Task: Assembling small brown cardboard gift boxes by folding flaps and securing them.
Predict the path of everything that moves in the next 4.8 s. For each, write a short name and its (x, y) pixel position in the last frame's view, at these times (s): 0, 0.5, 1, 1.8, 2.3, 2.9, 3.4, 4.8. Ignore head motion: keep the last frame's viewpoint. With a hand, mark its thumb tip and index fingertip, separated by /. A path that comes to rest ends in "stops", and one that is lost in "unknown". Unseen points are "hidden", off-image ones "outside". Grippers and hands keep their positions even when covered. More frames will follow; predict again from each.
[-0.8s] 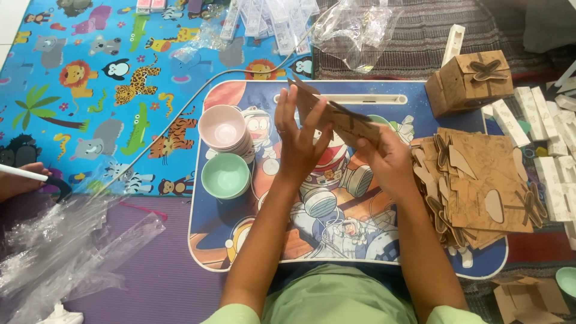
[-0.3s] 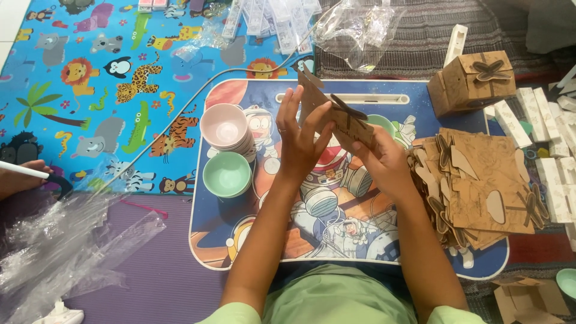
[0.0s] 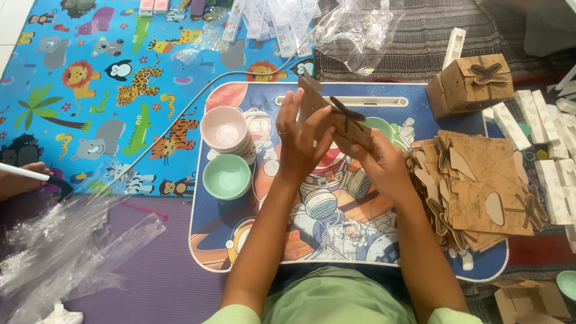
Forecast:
flat brown cardboard gift box with bow: (335, 117) (334, 118) (333, 119) (330, 122) (327, 123) (327, 126) (328, 131) (333, 133)
left hand: (333, 123)/(329, 108) (333, 124)/(328, 105) (334, 124)/(328, 107) (334, 130)/(323, 112) (333, 130)/(319, 111) (333, 129)/(316, 115) (331, 129)/(311, 127) (324, 122)/(317, 124)

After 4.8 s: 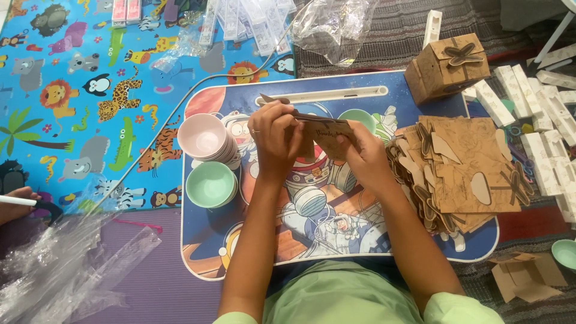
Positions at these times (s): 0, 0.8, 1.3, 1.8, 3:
flat brown cardboard gift box with bow: (312, 131) (312, 128) (314, 129) (330, 121) (332, 128)
left hand: (302, 120)/(295, 123) (301, 119)/(295, 123) (304, 122)/(298, 127) (313, 111)/(310, 109) (315, 130)/(306, 121)
right hand: (340, 138)/(332, 127) (342, 137)/(334, 125) (344, 132)/(336, 120) (356, 130)/(351, 120) (358, 135)/(354, 122)

